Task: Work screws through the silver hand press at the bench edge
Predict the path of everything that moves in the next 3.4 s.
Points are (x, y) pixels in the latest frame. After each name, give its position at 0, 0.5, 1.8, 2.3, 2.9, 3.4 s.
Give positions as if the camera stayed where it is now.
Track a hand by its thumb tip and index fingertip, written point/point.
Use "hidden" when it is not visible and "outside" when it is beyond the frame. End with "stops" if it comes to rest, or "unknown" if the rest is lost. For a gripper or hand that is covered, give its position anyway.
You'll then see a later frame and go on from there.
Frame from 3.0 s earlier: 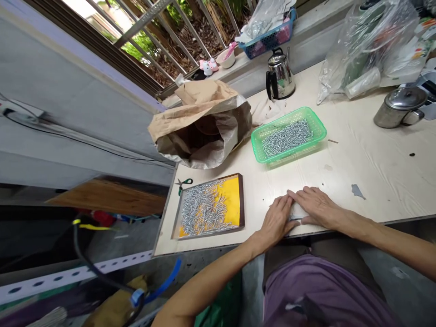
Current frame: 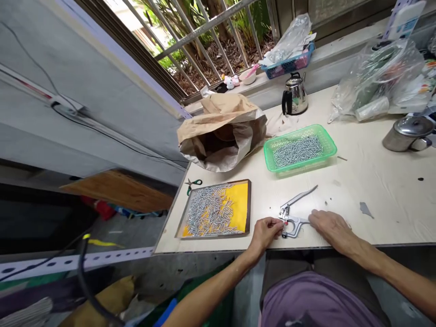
silver hand press: (294, 219) (294, 218) (293, 221) (301, 215) (308, 212) (294, 206)
left hand: (285, 221)/(283, 224) (289, 224)/(283, 230) (290, 229)/(283, 236) (305, 227)/(302, 209) (314, 215)/(311, 208) (316, 221)/(316, 205)
right hand: (317, 222)/(316, 230) (317, 222)/(314, 229) (311, 228)/(299, 196) (311, 223)/(306, 204) (317, 212)/(317, 210) (317, 212)/(313, 194)

